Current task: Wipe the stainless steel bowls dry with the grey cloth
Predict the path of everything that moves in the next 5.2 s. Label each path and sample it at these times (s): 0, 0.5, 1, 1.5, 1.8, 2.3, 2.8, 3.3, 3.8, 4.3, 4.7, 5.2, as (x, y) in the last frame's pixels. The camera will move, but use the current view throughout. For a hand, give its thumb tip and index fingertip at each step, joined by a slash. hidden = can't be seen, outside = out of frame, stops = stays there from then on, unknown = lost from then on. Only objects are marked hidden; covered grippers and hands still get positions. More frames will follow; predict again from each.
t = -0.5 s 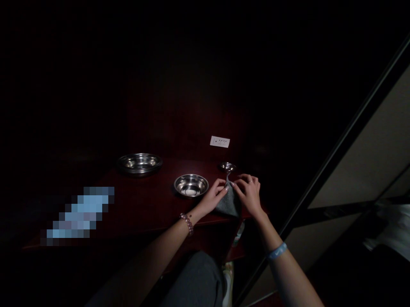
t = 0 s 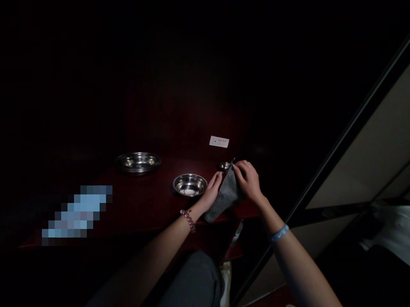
grey cloth: (224, 195) (228, 198) (231, 199) (230, 201) (230, 201) (231, 190) (230, 191) (233, 194) (230, 205) (226, 206) (225, 204) (228, 202)
right hand: (234, 167)/(232, 169) (236, 168)/(235, 171) (243, 168)/(242, 170) (241, 168)/(244, 170) (243, 168)/(248, 171) (254, 171)/(252, 178) unknown

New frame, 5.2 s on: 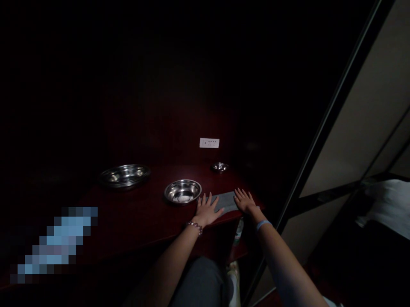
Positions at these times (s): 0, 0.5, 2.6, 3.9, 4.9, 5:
left hand: (224, 208)/(217, 197) (223, 210)/(218, 199) (221, 206)/(226, 203) (212, 206)/(217, 202) (222, 207)/(224, 203) (222, 207)/(223, 203)

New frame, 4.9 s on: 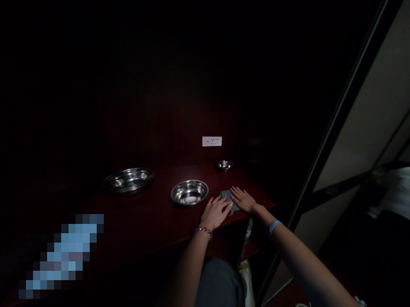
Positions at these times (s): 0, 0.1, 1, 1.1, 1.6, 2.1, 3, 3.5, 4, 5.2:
grey cloth: (232, 201) (231, 202) (233, 195) (232, 196) (236, 187) (232, 194) (231, 199) (222, 182) (210, 172) (219, 175)
medium stainless steel bowl: (190, 193) (190, 193) (190, 193) (190, 193) (190, 193) (190, 193) (190, 193) (191, 193) (201, 177) (205, 180)
left hand: (232, 206)/(233, 202) (232, 205)/(232, 202) (235, 211)/(237, 203) (235, 211)/(237, 204) (232, 205)/(233, 200) (227, 204)/(226, 199) (194, 203)/(195, 204) (183, 190)/(181, 198) (198, 182)/(192, 176) (195, 185)/(193, 179)
right hand: (231, 197)/(230, 188) (232, 195)/(231, 188) (240, 196)/(249, 186) (240, 195)/(247, 188) (246, 185)/(245, 183) (242, 199)/(235, 196) (231, 214)/(226, 198) (231, 173)/(219, 175) (211, 177)/(216, 167) (221, 177)/(217, 177)

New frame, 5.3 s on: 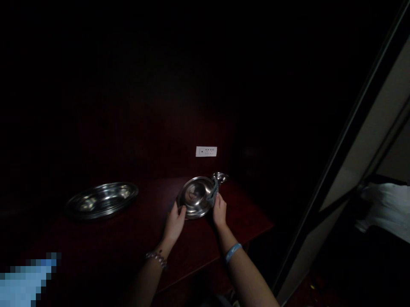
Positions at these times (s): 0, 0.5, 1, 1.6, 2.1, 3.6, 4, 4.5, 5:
grey cloth: (214, 192) (216, 192) (209, 207) (207, 212) (207, 211) (209, 209) (202, 217) (203, 216) (206, 212)
left hand: (186, 205)/(185, 197) (188, 205)/(187, 195) (197, 209)/(196, 199) (196, 207)/(186, 191) (197, 207)/(192, 191) (202, 216)/(201, 203) (197, 211)/(197, 207) (187, 205)/(188, 206) (200, 212)/(200, 209)
right hand: (218, 194)/(211, 194) (211, 196)/(212, 193) (208, 199)/(206, 200) (203, 204)/(201, 201) (206, 201)/(205, 198) (206, 200)/(204, 197) (201, 206)/(198, 202) (204, 203)/(201, 200) (207, 202)/(205, 198)

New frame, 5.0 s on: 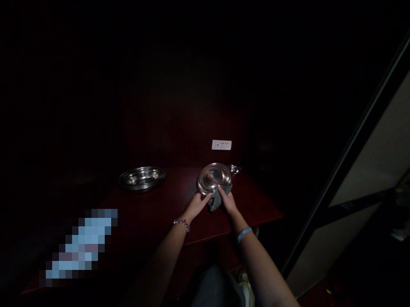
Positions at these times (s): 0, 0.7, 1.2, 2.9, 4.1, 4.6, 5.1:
left hand: (213, 195)/(213, 193) (207, 192)/(208, 191) (197, 184)/(198, 184) unknown

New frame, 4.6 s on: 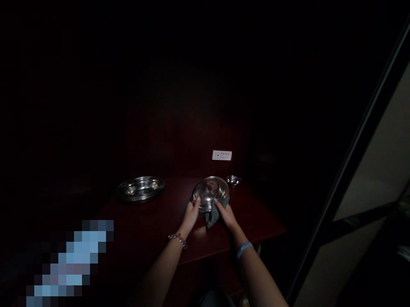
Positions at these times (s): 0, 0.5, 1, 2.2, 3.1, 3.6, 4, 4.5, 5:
left hand: (199, 199)/(202, 198) (211, 206)/(208, 196) (200, 199)/(199, 192) (210, 205)/(209, 199) (202, 199)/(203, 195) (205, 203)/(206, 202) (202, 199)/(202, 196) (207, 205)/(207, 206) (205, 202)/(207, 202)

